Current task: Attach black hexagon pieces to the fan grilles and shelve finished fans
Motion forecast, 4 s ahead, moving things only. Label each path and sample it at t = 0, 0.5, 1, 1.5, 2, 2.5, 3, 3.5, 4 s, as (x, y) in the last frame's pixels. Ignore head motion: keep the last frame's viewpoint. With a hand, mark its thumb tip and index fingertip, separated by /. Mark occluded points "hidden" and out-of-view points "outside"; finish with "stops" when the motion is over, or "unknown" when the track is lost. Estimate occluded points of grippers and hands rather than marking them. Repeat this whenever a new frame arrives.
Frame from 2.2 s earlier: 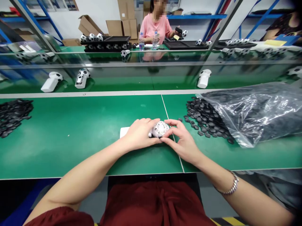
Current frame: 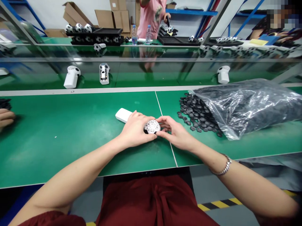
white handheld soccer-ball fan: (142, 124) (147, 123) (145, 124) (147, 126) (149, 124) (153, 122) stops
black hexagon piece: (156, 132) (151, 139) (151, 138) (147, 137) (148, 136) hidden hidden hidden hidden
black hexagon piece: hidden hidden (179, 112) (163, 134) (157, 137) (156, 136) (154, 138) hidden hidden
black hexagon piece: hidden hidden hidden hidden hidden hidden (179, 116) (168, 124) (157, 128)
left hand: (157, 136)/(155, 122) (152, 143)/(160, 124) (155, 144)/(161, 123) (154, 144)/(161, 127) (160, 143)/(163, 128) (156, 139)/(160, 127) (157, 143)/(157, 122) (155, 139)/(157, 125) (158, 132)/(156, 132)
right hand: (157, 133)/(156, 123) (180, 113)/(179, 113) (179, 114)/(180, 112) (165, 133)/(164, 134) (159, 137)/(158, 137) (157, 135)/(159, 129) (180, 117)/(179, 116) (170, 121)/(168, 124) (160, 129)/(155, 127)

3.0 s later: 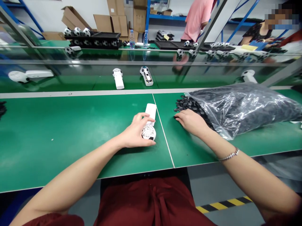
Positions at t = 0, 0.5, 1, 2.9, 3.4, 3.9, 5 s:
white handheld soccer-ball fan: (150, 125) (149, 125) (149, 124) (127, 76) (133, 64) stops
white handheld soccer-ball fan: (30, 75) (30, 75) (30, 75) (30, 75) (91, 67) (99, 71) (134, 121)
black hexagon piece: (176, 117) (165, 125) (154, 129) hidden hidden hidden hidden
left hand: (154, 144)/(155, 123) (152, 140)/(155, 126) (155, 133)/(153, 133) (127, 91)/(123, 85) (101, 76)/(95, 68) (90, 82)/(89, 74) (122, 127)/(136, 120)
right hand: (177, 118)/(176, 118) (167, 123)/(165, 125) (157, 130)/(152, 129) unknown

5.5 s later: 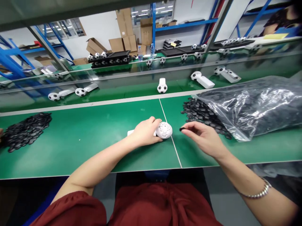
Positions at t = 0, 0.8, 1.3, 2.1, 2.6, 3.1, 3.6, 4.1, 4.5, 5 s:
white handheld soccer-ball fan: (154, 132) (153, 131) (155, 131) (151, 126) (150, 126) (151, 125) (154, 124) (153, 125) (153, 123) (154, 122)
black hexagon piece: (182, 129) (165, 136) (165, 137) (155, 136) (155, 136) (154, 135) hidden hidden hidden hidden
black hexagon piece: hidden hidden hidden (172, 133) (164, 138) (164, 137) (160, 139) (154, 139) hidden hidden
black hexagon piece: hidden hidden hidden hidden hidden hidden (187, 120) (163, 138) stops
left hand: (163, 141)/(162, 123) (166, 139)/(166, 123) (164, 139)/(165, 124) (149, 130)/(164, 124) (166, 142)/(165, 125) (165, 140)/(165, 124) (164, 143)/(165, 125) (156, 143)/(166, 130) (162, 141)/(166, 132) (162, 142)/(165, 130)
right hand: (183, 130)/(183, 129) (167, 137)/(171, 134) (176, 128)/(179, 127) (174, 133)/(170, 134) (166, 138)/(168, 140) (166, 135)/(166, 123) (190, 124)/(188, 123) (167, 138)/(163, 140) (164, 138)/(165, 136) (163, 138)/(164, 138)

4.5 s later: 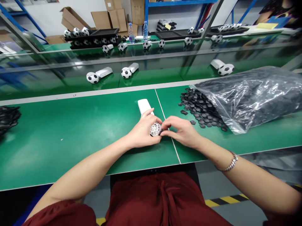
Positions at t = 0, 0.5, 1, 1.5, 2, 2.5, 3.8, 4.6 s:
white handheld soccer-ball fan: (151, 119) (151, 118) (152, 119) (151, 118) (154, 115) stops
black hexagon piece: (160, 132) (160, 133) (159, 133) (154, 133) hidden hidden hidden hidden
black hexagon piece: hidden hidden hidden (182, 110) (170, 117) (155, 122) (152, 126) (154, 123)
left hand: (159, 137)/(163, 127) (159, 138)/(162, 125) (157, 138)/(162, 125) (153, 138)/(156, 122) (149, 133)/(155, 119) (147, 134)/(155, 121) (154, 132)/(156, 116) (151, 130)/(155, 116)
right hand: (161, 134)/(162, 132) (161, 133)/(162, 133) (168, 121)/(170, 121) (182, 112)/(180, 110) (171, 120)/(169, 117) (158, 124)/(156, 124) (153, 127)/(154, 127) (155, 124)/(158, 126)

